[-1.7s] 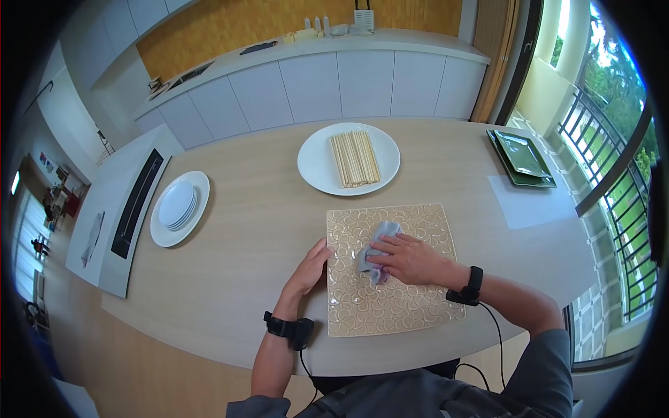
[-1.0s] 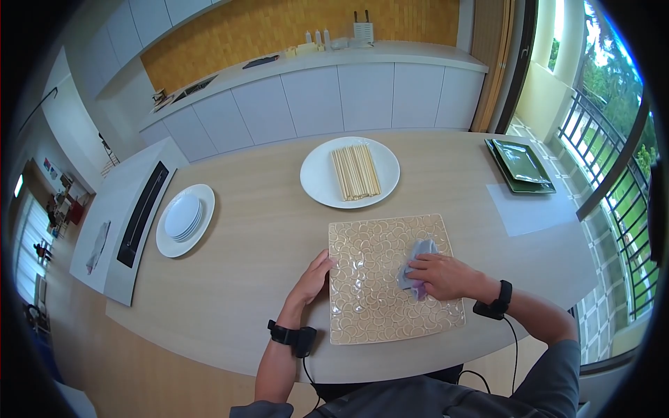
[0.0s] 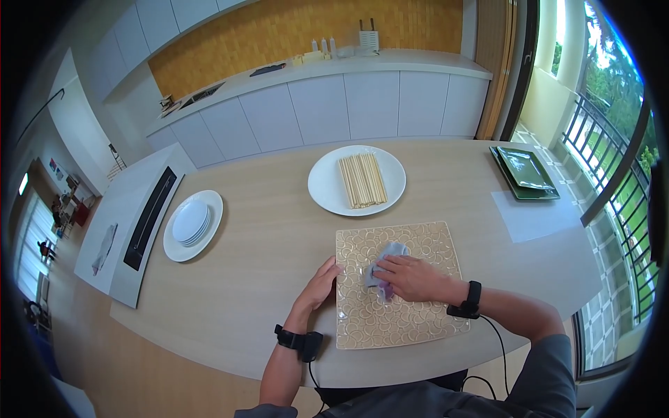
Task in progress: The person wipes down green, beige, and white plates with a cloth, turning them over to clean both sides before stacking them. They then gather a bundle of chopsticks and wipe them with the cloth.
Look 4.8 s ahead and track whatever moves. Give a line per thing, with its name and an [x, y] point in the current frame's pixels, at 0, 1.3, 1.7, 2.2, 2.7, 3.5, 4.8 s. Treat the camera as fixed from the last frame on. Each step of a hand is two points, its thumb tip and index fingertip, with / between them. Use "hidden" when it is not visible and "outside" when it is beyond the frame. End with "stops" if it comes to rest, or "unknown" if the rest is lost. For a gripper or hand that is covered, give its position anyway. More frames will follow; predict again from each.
grey and purple cloth: [386, 269] [402, 296] [390, 271] [415, 264] [423, 284] [380, 283] [443, 289]
right hand: [391, 287]/[378, 272] [408, 312]/[394, 303] [396, 286]/[383, 274] [413, 281]/[411, 263] [430, 303]/[416, 288] [389, 304]/[373, 287] [451, 302]/[438, 294]

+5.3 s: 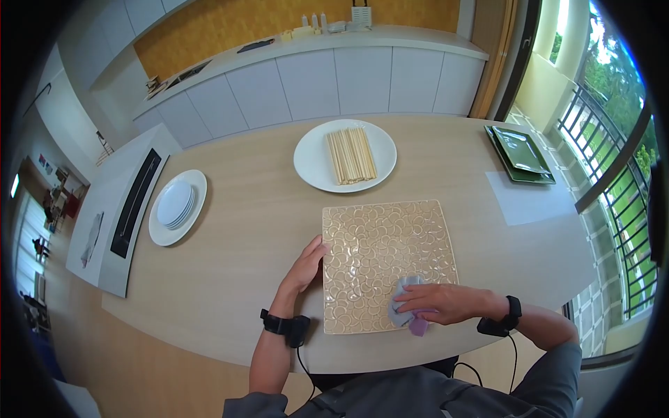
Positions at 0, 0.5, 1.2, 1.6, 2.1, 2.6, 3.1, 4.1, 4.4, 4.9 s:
grey and purple cloth: [410, 304] [354, 291] [353, 224] [402, 217] [435, 240] [421, 296] [360, 297] [371, 247] stops
left hand: [328, 244]/[336, 237] [319, 234]/[339, 235] [327, 238]/[338, 234] [331, 244]/[339, 240] [331, 244]/[338, 240] [330, 243]/[336, 238] [327, 242]/[334, 237] [332, 243]/[338, 242] [332, 244]/[334, 242] [371, 268]/[370, 243]
right hand: [421, 318]/[402, 311] [370, 305]/[341, 292] [363, 237]/[342, 222] [413, 228]/[394, 211] [447, 253]/[432, 239] [433, 312]/[416, 304] [371, 313]/[349, 297] [459, 236]/[452, 235] [442, 246]/[432, 238] [445, 245]/[433, 239]

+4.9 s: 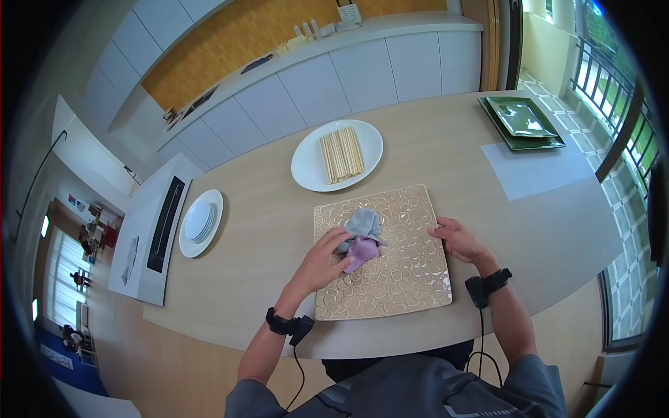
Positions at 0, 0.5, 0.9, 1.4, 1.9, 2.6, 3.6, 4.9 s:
grey and purple cloth: [361, 237] [390, 250] [428, 257] [417, 216] [392, 208] [336, 243] [432, 271] [335, 219]
left hand: [351, 258]/[348, 235] [382, 271]/[390, 254] [418, 279]/[434, 260] [415, 235]/[422, 218] [384, 227]/[393, 210] [331, 260]/[334, 246] [419, 288]/[435, 275] [333, 238]/[335, 226]
right hand: [429, 230]/[420, 225] [432, 224]/[423, 225] [439, 220]/[428, 226] [439, 212]/[422, 220] [428, 235]/[420, 229] [428, 233]/[421, 228] [439, 208]/[423, 223] [427, 234]/[419, 228]

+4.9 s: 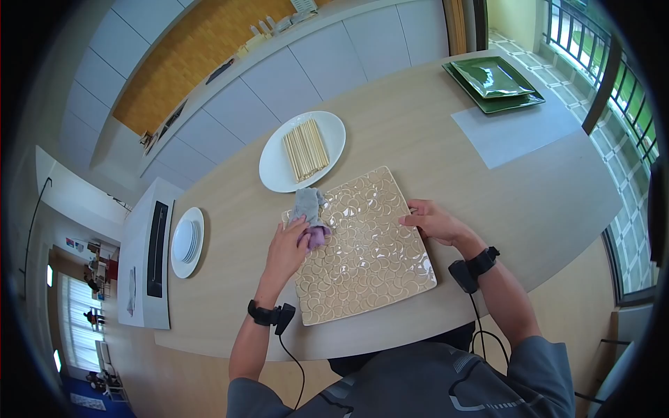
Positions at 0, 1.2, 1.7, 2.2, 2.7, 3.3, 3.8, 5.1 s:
grey and purple cloth: [308, 217] [399, 248] [357, 216] [365, 252] [378, 221] [339, 210] [324, 248] [376, 219]
left hand: [306, 238]/[307, 225] [384, 276]/[399, 259] [355, 238]/[357, 221] [352, 275]/[360, 263] [370, 252]/[381, 229] [330, 234]/[337, 219] [313, 269]/[319, 256] [366, 244]/[374, 227]
right hand: [401, 220]/[393, 214] [409, 192]/[399, 210] [408, 193]/[393, 209] [403, 211]/[395, 214] [407, 196]/[395, 209] [401, 217]/[392, 212] [402, 218]/[393, 212] [405, 200]/[395, 211]

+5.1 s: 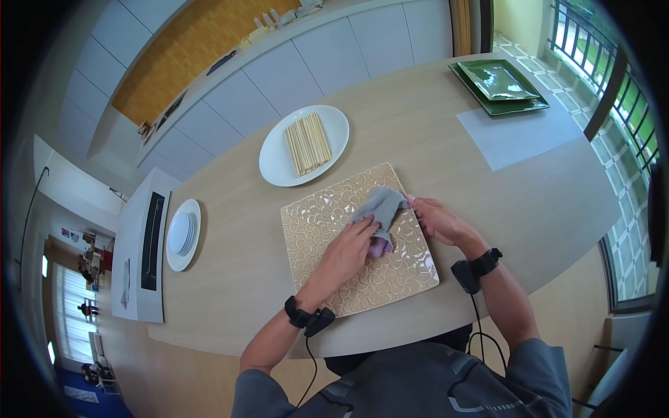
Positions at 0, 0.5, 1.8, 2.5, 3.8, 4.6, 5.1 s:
grey and purple cloth: [379, 217] [357, 222] [325, 233] [389, 267] [355, 224] [379, 242] [361, 219]
left hand: [369, 242]/[378, 225] [345, 247]/[352, 232] [314, 256]/[321, 243] [362, 290]/[380, 277] [340, 247]/[347, 233] [357, 262]/[369, 251] [342, 238]/[352, 226]
right hand: [410, 199]/[398, 209] [405, 207]/[397, 214] [405, 215]/[397, 212] stops

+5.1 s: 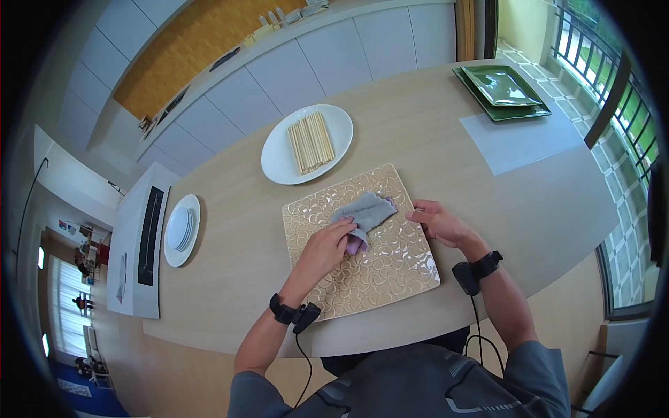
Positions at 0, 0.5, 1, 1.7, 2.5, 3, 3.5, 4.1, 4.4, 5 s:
grey and purple cloth: [363, 218] [355, 234] [379, 236] [353, 221] [390, 237] [374, 216] [347, 242] [383, 264] [399, 251] [361, 222]
left hand: [344, 237]/[353, 225] [338, 255]/[348, 243] [358, 258]/[371, 246] [339, 246]/[347, 234] [372, 256]/[387, 236] [356, 234]/[365, 218] [325, 263]/[334, 251] [357, 288]/[369, 272] [374, 262]/[387, 248] [341, 240]/[348, 227]

